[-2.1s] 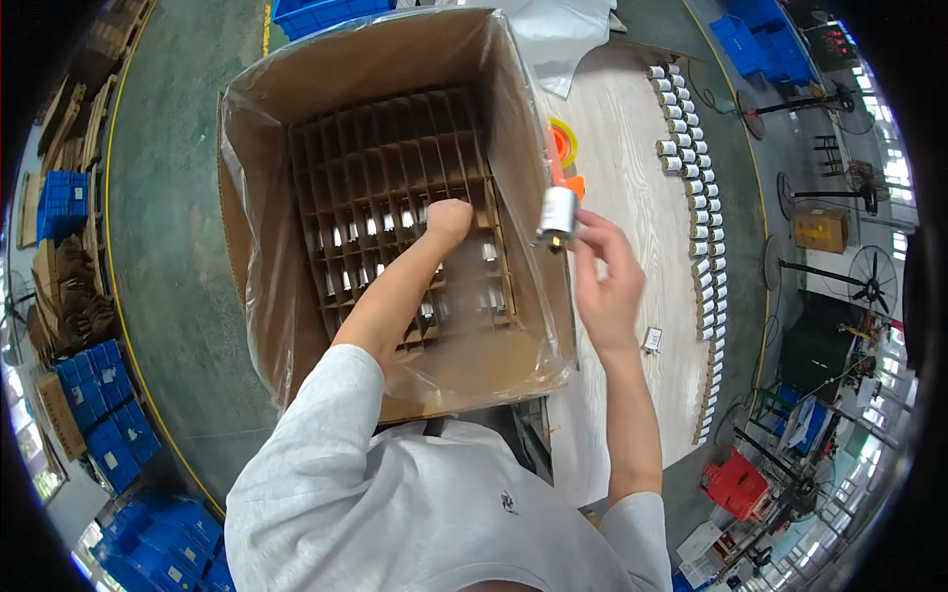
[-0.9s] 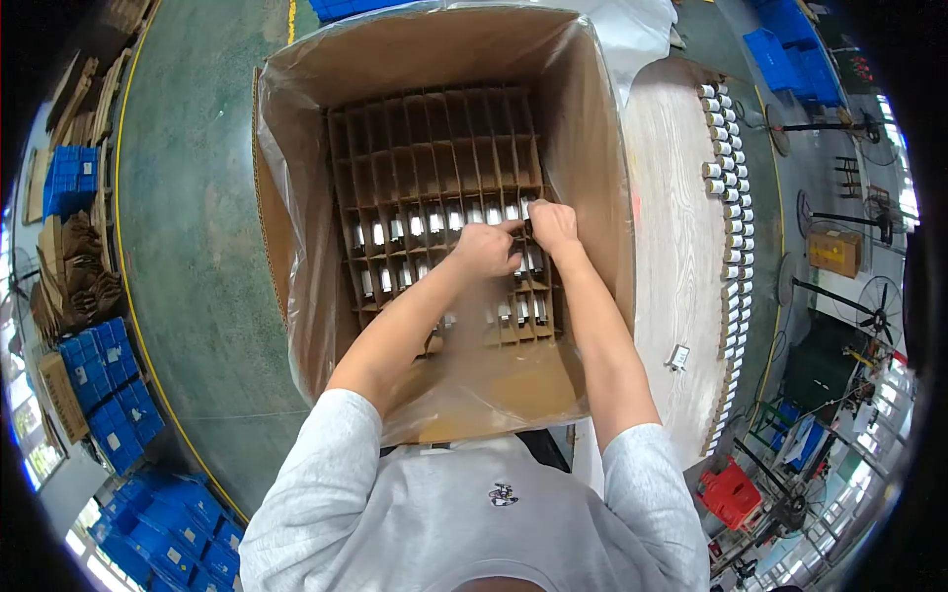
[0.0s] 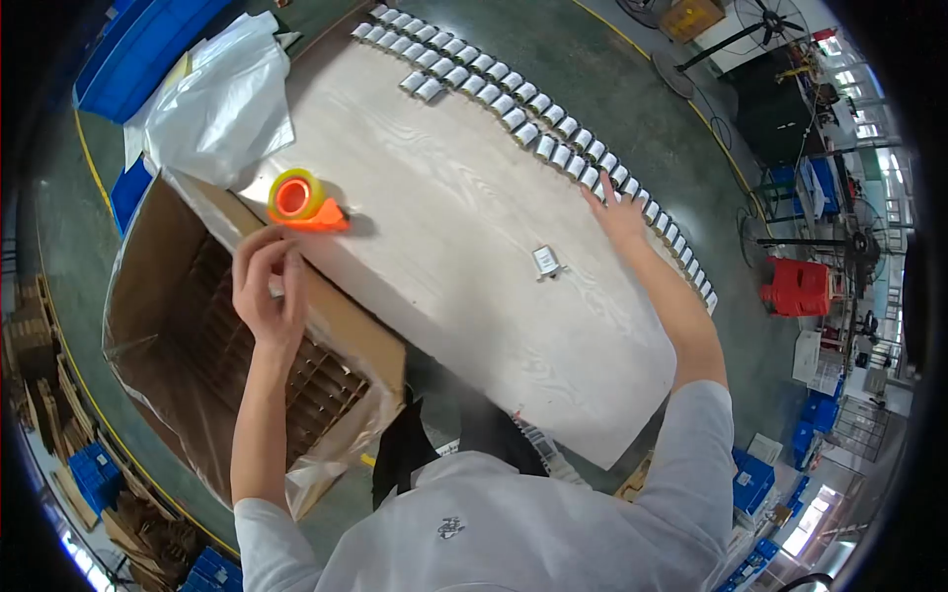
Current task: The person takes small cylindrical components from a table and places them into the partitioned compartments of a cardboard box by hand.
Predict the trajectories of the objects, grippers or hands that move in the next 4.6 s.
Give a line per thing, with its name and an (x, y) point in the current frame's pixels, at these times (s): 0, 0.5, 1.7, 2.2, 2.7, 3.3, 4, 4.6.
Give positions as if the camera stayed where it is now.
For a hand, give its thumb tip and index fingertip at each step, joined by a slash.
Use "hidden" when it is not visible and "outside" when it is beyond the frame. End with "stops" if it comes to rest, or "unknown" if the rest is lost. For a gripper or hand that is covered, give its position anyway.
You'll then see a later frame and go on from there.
small white-labelled metal cylinder: (545, 262) (545, 262) (201, 302) (192, 369) (186, 374) (196, 362) hidden hidden
small white-labelled metal cylinder: hidden hidden (580, 216) (591, 228) (597, 217) (475, 150) (179, 336) (182, 368)
left hand: (292, 251)/(291, 242) (517, 284)/(518, 274) (204, 331)/(200, 326) (191, 381)/(187, 377) (184, 381)/(183, 377) (195, 372)/(197, 369) (200, 361)/(201, 361) (208, 387)/(209, 381)
right hand: (609, 208)/(583, 186) (597, 215)/(583, 192) (599, 231)/(595, 226) (595, 229)/(597, 214) (601, 238)/(602, 240) (501, 151)/(501, 146) (182, 325)/(183, 326) (181, 360)/(182, 356)

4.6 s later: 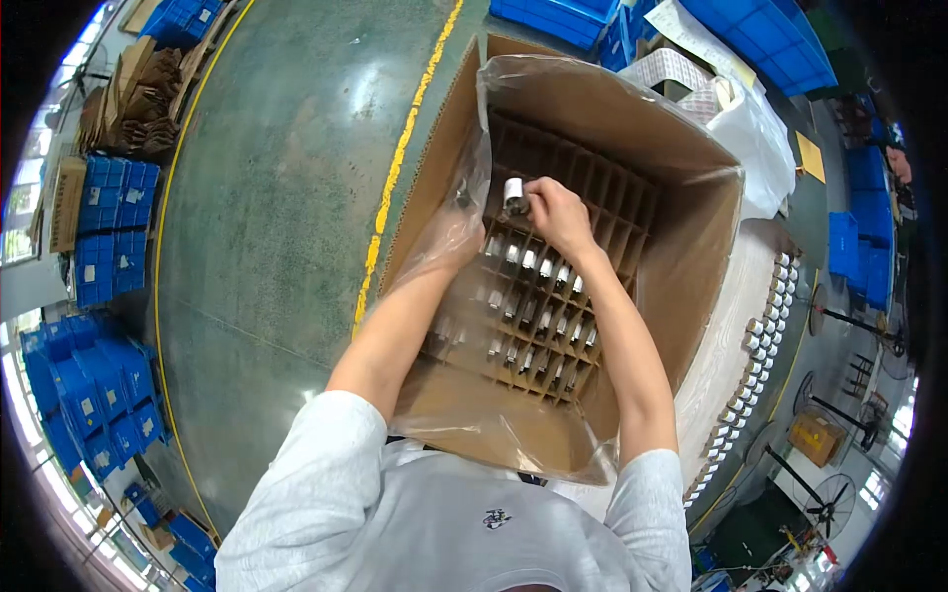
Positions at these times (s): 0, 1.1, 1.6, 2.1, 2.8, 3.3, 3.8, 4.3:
small white-labelled metal cylinder: (515, 195) hidden hidden hidden hidden hidden hidden (496, 194)
small white-labelled metal cylinder: (644, 488) (644, 488) (644, 488) (638, 484) (618, 238) (520, 196) (516, 198) (513, 200)
small white-labelled metal cylinder: (659, 482) (659, 482) (654, 476) (651, 494) (758, 387) (607, 245) (548, 208) (526, 201)
left hand: (479, 220)/(475, 211) (679, 313)/(691, 303) (635, 486)/(641, 479) (640, 475)/(644, 472) (597, 238)/(596, 230) (510, 195)/(511, 191) (508, 217)/(507, 216) (503, 232)/(506, 229)
right hand: (532, 197)/(533, 193) (719, 390)/(721, 382) (656, 487)/(661, 477) (647, 507)/(647, 505) (761, 412)/(763, 405) (627, 260)/(628, 255) (563, 215)/(567, 210) (537, 203)/(536, 203)

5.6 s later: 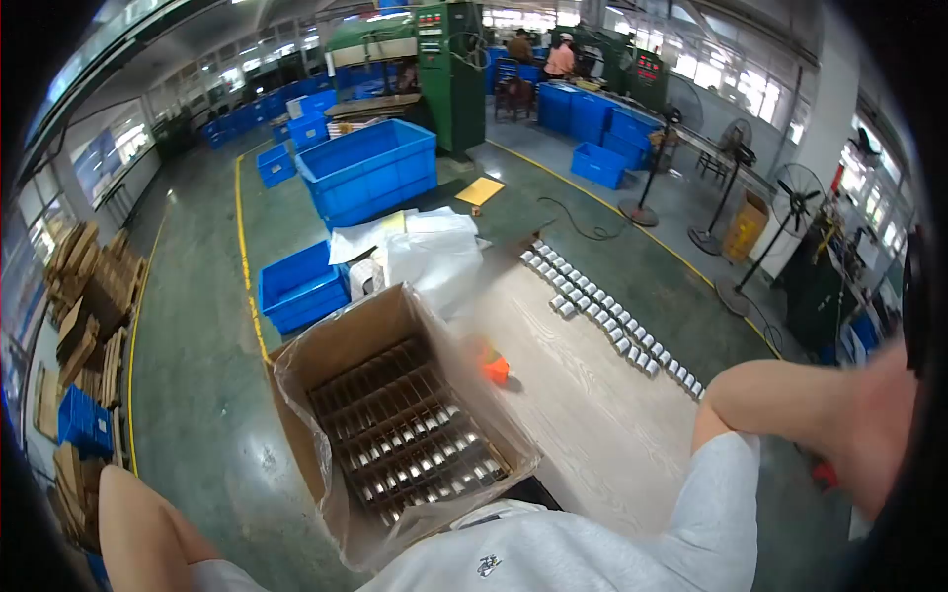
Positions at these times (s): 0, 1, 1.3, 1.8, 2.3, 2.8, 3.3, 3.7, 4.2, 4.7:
left hand: (402, 454)/(418, 405) (408, 503)/(415, 456) (371, 501)/(378, 457) (348, 529)/(353, 484) (357, 490)/(362, 449) (399, 456)/(405, 418) (518, 318)/(528, 301) (599, 301)/(605, 294) (639, 314)/(644, 309) (617, 318)/(624, 314)

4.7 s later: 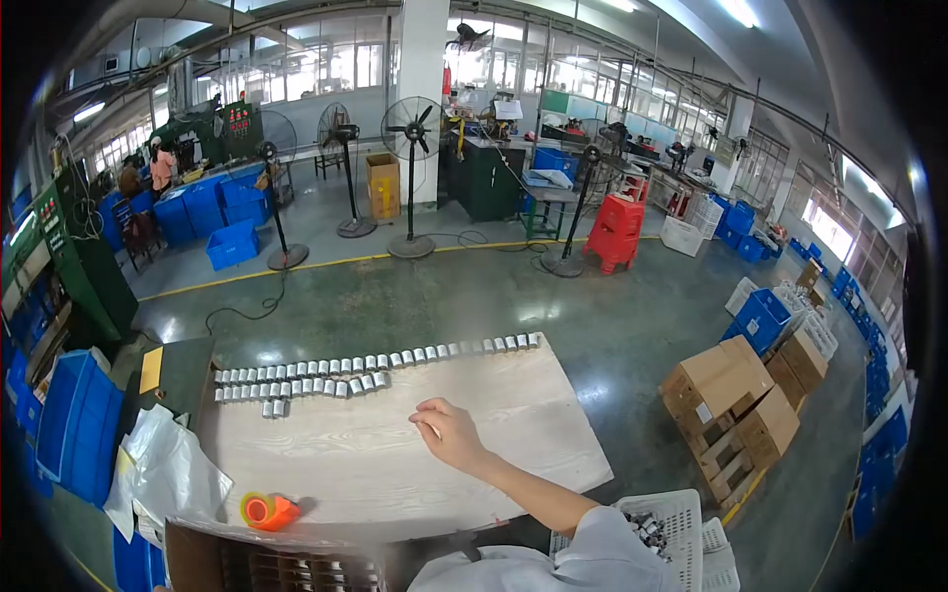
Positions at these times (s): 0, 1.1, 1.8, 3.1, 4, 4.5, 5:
small white-labelled metal cylinder: (381, 379) (381, 379) hidden (190, 551) hidden hidden hidden
small white-labelled metal cylinder: (367, 382) (367, 382) (353, 382) (348, 399) (237, 584) outside outside
left hand: (212, 492)/(220, 476) (235, 478)/(230, 461) (357, 459)/(356, 457) (219, 570)/(215, 568) outside outside outside
right hand: (421, 423)/(415, 420) (440, 438)/(432, 432) (374, 395)/(353, 389) (356, 390)/(355, 387) (247, 567)/(245, 566) (250, 588)/(248, 586) outside

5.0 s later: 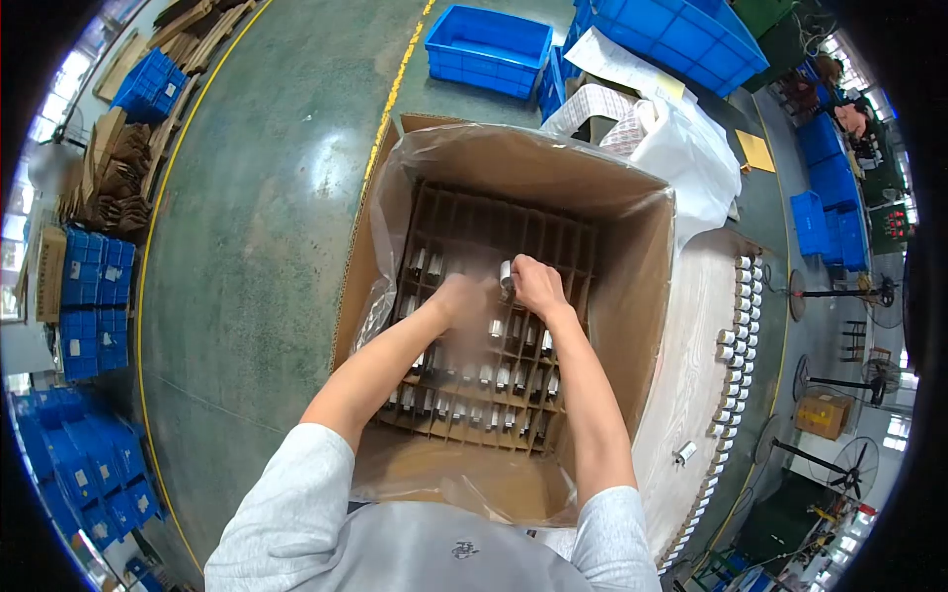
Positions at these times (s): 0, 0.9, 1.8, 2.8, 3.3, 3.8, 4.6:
small white-labelled metal cylinder: (684, 453) hidden (693, 455) (538, 293) hidden hidden hidden
small white-labelled metal cylinder: hidden (747, 431) (711, 427) (729, 444) (702, 382) (548, 287) hidden
small white-labelled metal cylinder: hidden (741, 442) (702, 429) stops
left hand: (482, 313)/(479, 299) (707, 361)/(705, 354) (676, 457)/(677, 454) (517, 290)/(520, 282) (524, 287)/(523, 286) (520, 319)/(510, 312) (514, 321)/(516, 306)
right hand: (516, 273)/(519, 270) (718, 414)/(718, 407) (708, 439)/(712, 434) (728, 455)/(729, 454) (716, 412)/(716, 407) (565, 288)/(564, 283) (537, 294)/(541, 292)

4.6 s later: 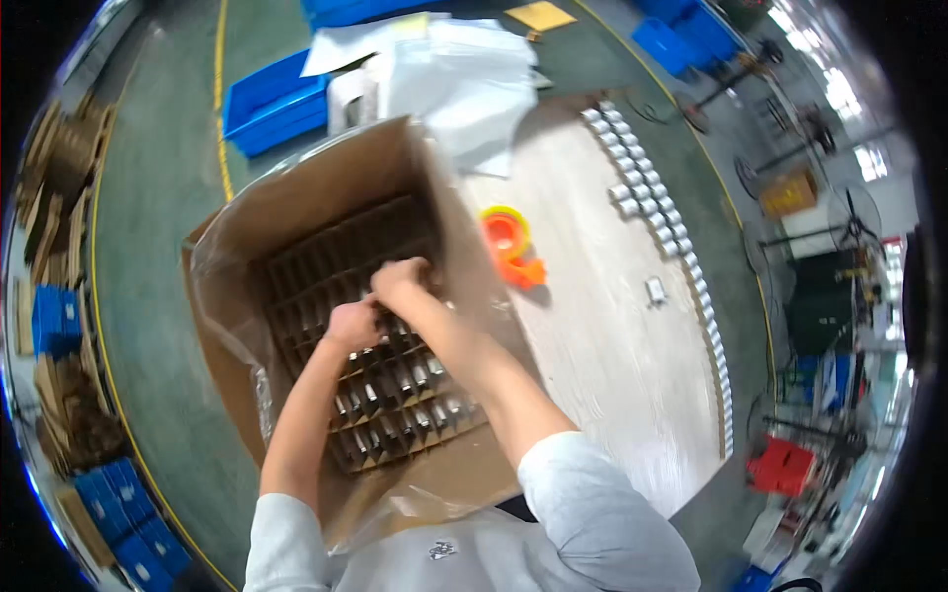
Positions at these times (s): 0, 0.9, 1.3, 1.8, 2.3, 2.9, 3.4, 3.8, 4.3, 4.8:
small white-labelled metal cylinder: (655, 292) (655, 292) (645, 301) (641, 304) (638, 301) (655, 289) (395, 274) (408, 265) hidden hidden
small white-labelled metal cylinder: hidden hidden hidden (657, 281) (657, 281) (664, 307) (646, 289) (595, 278) (397, 258) (411, 266)
left hand: (382, 325)/(377, 311) (633, 300)/(626, 296) (642, 324)/(634, 311) (632, 312)/(629, 307) (639, 315)/(630, 304) (646, 301)/(642, 299) (386, 280)/(382, 273) (399, 270)/(399, 267) (417, 282)/(417, 286) (407, 305)/(407, 290)
right hand: (386, 289)/(391, 284) (661, 247)/(654, 228) (652, 276)/(666, 266) (650, 298)/(648, 300) (652, 300)/(650, 300) (666, 315)/(666, 315) (663, 299)/(661, 295) (625, 289)/(621, 283) (428, 263)/(428, 254) (418, 255)/(419, 251)

